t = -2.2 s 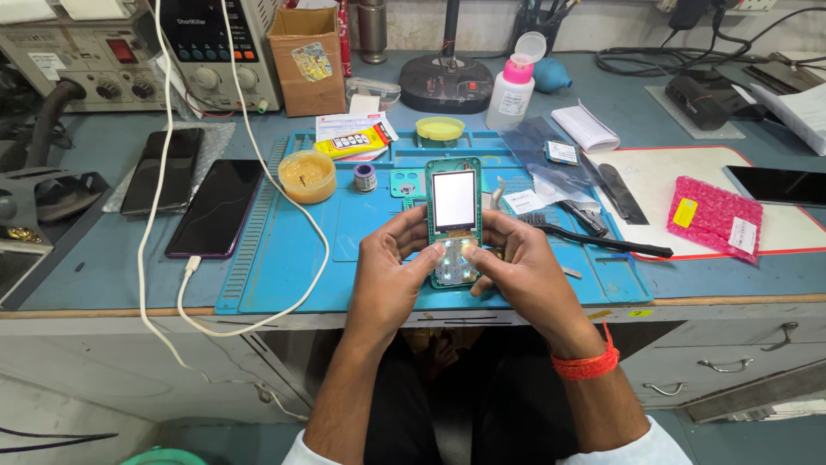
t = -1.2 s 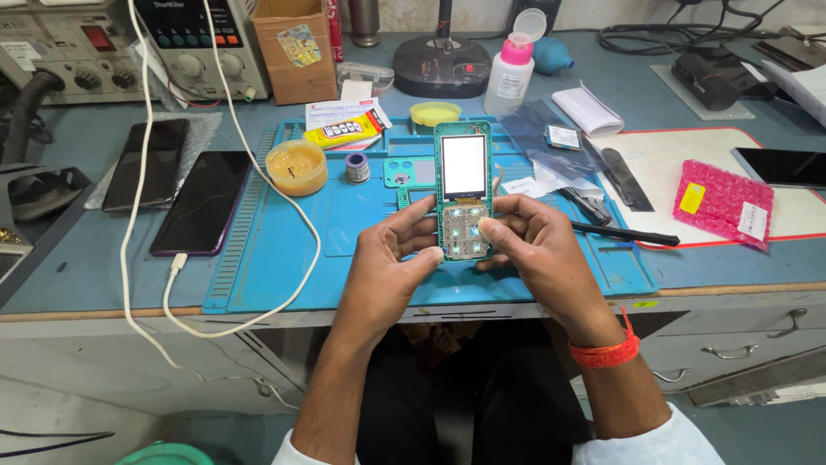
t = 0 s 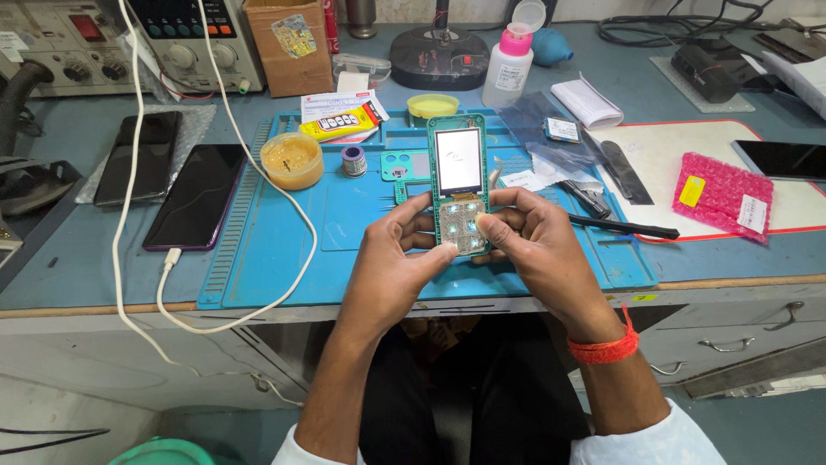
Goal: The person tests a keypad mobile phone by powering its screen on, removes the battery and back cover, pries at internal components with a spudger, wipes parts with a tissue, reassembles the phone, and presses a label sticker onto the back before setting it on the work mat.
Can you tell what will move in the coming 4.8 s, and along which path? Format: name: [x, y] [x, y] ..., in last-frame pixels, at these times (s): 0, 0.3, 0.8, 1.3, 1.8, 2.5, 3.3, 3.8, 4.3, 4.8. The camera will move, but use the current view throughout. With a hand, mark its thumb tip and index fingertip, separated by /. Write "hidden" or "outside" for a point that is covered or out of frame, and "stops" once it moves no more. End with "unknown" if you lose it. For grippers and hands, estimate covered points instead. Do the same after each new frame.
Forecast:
right hand: [483, 218]/[477, 204] [473, 234]/[471, 203] [468, 244]/[469, 204] [472, 247]/[470, 204] [469, 246]/[472, 207] [471, 245]/[472, 207] [464, 242]/[464, 211] [469, 242]/[461, 207] stops

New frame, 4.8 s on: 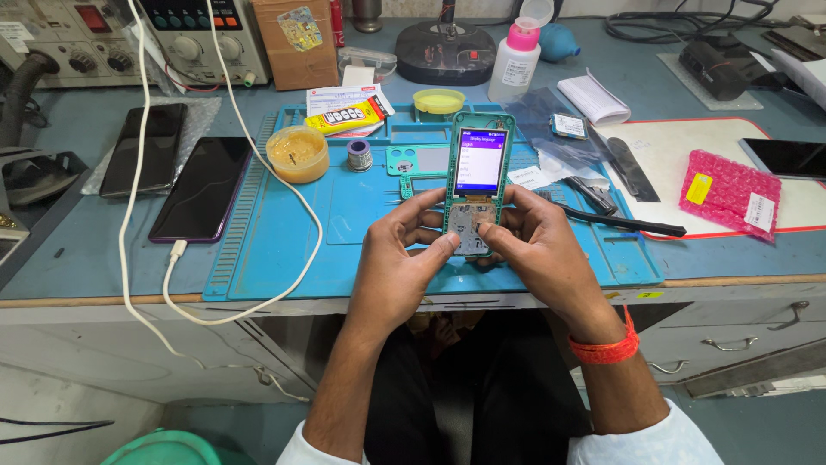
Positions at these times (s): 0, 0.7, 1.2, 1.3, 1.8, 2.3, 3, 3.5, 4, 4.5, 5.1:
teal keypad phone: [478, 186] [475, 189] [473, 191] [473, 191] [471, 194] [471, 193] [470, 193] [466, 196] [473, 198] stops
left hand: [457, 238]/[447, 188] [456, 236]/[447, 198] [451, 233]/[448, 202] [450, 233]/[448, 203] [448, 234]/[447, 206] [447, 232]/[447, 207] [448, 230]/[446, 208] [448, 231]/[442, 210] [451, 237]/[448, 215] stops
right hand: [480, 226]/[470, 193] [488, 221]/[471, 199] [485, 224]/[471, 201] [485, 223]/[471, 201] [484, 225]/[470, 205] [486, 226]/[470, 204] [484, 226]/[470, 201] [482, 231]/[469, 206] [474, 234]/[467, 208] [474, 236]/[463, 215] [473, 236]/[464, 215]

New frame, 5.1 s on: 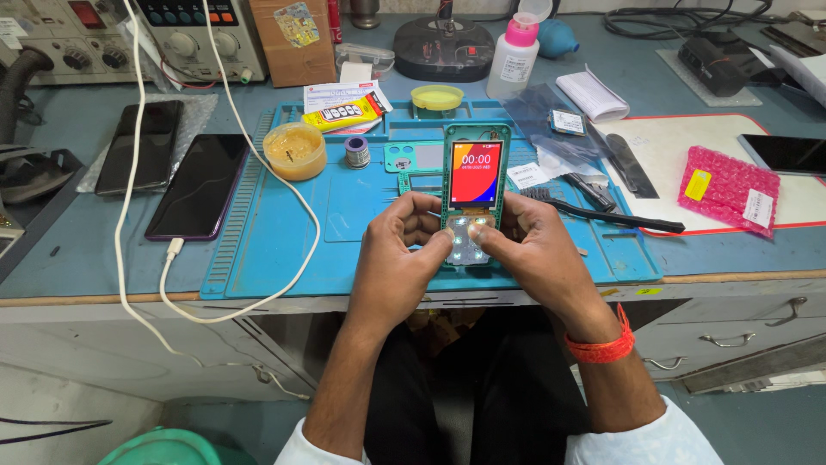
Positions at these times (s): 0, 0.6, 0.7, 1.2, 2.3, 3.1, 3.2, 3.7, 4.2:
teal keypad phone: [472, 198] [472, 197] [472, 197] [471, 197] [475, 198] [455, 198] [454, 198] [421, 200] [430, 213]
left hand: [451, 233]/[450, 213] [451, 232]/[449, 213] [451, 232]/[449, 213] [450, 233]/[448, 211] [449, 231]/[449, 207] [453, 231]/[446, 196] [458, 236]/[446, 198] [410, 205]/[415, 196] [419, 221]/[422, 206]
right hand: [473, 231]/[463, 210] [473, 230]/[462, 208] [473, 230]/[462, 209] [473, 230]/[463, 210] [465, 226]/[465, 226] [471, 236]/[463, 231] [471, 236]/[462, 231] [501, 217]/[489, 230] [595, 188]/[604, 166]

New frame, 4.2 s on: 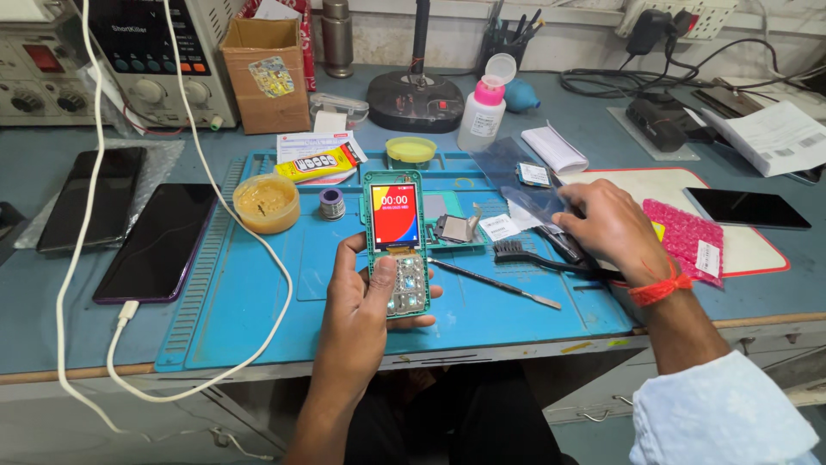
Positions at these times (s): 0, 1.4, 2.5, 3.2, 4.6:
teal keypad phone: [398, 244] [412, 252] [415, 269] [397, 292] [394, 283]
crumpled white tissue: [529, 212] [546, 143] [488, 78] [445, 181] [421, 300]
left hand: [387, 252]/[389, 237] [404, 263]/[404, 248] [403, 276]/[407, 255] [364, 253]/[400, 243] [357, 257]/[403, 244]
right hand: [556, 219]/[563, 198] [560, 139]/[562, 135] [495, 98]/[474, 90] [494, 208]/[493, 194] [413, 307]/[446, 277]

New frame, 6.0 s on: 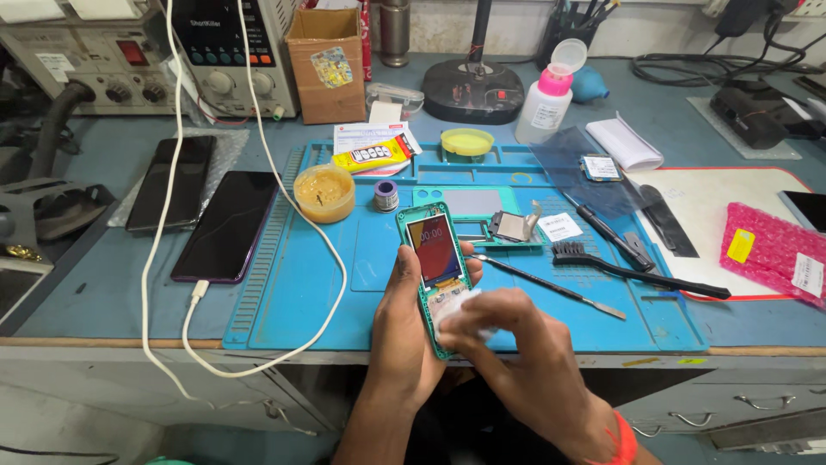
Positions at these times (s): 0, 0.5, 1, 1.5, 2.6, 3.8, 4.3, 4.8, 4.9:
teal keypad phone: [439, 279] [441, 278] [434, 275] [428, 276] [431, 274] [435, 275] [439, 276] [425, 276] [417, 277]
crumpled white tissue: [454, 314] [484, 308] [467, 310] [476, 336] [459, 333] [460, 310] [464, 297] [577, 288] [608, 265]
left hand: [398, 249]/[450, 240] [402, 247]/[450, 238] [391, 248]/[442, 238] [383, 250]/[431, 234] [387, 252]/[437, 238] [392, 249]/[447, 236] [398, 249]/[449, 238] [374, 251]/[421, 226] [366, 255]/[412, 228]
right hand: [451, 329]/[476, 294] [460, 322]/[484, 284] [449, 319]/[470, 274] [453, 349]/[477, 306] [439, 344]/[462, 299] [448, 320]/[477, 277] [441, 314]/[462, 268] [537, 285]/[547, 254] [571, 266]/[584, 237]

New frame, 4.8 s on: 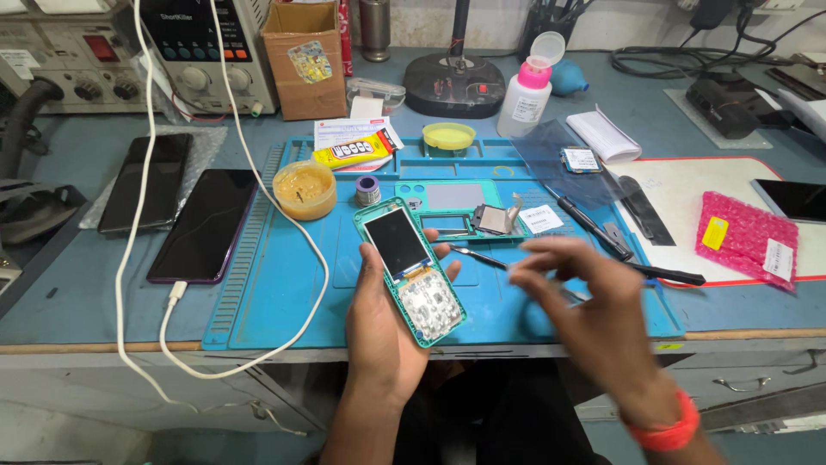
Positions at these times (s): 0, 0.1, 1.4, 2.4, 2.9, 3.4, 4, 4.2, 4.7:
teal keypad phone: [409, 271] [401, 272] [432, 273] [446, 282] [445, 284] [448, 282] [443, 283] [424, 273] [423, 273]
crumpled white tissue: [558, 278] [588, 254] [590, 222] [590, 222] [590, 222] [590, 222] [590, 222] hidden hidden
left hand: [357, 247]/[404, 221] [349, 251]/[395, 223] [384, 238]/[441, 222] [408, 244]/[457, 225] [408, 247]/[457, 229] [413, 246]/[460, 223] [403, 243]/[453, 224] [373, 237]/[423, 216] [374, 237]/[420, 215]
right hand: [519, 277]/[529, 245] [552, 257]/[565, 228] [481, 313]/[482, 291] [473, 219]/[455, 202] [471, 221]/[454, 208] [473, 218]/[461, 211] [485, 215]/[472, 199] [524, 190]/[522, 170] [497, 222]/[503, 197]

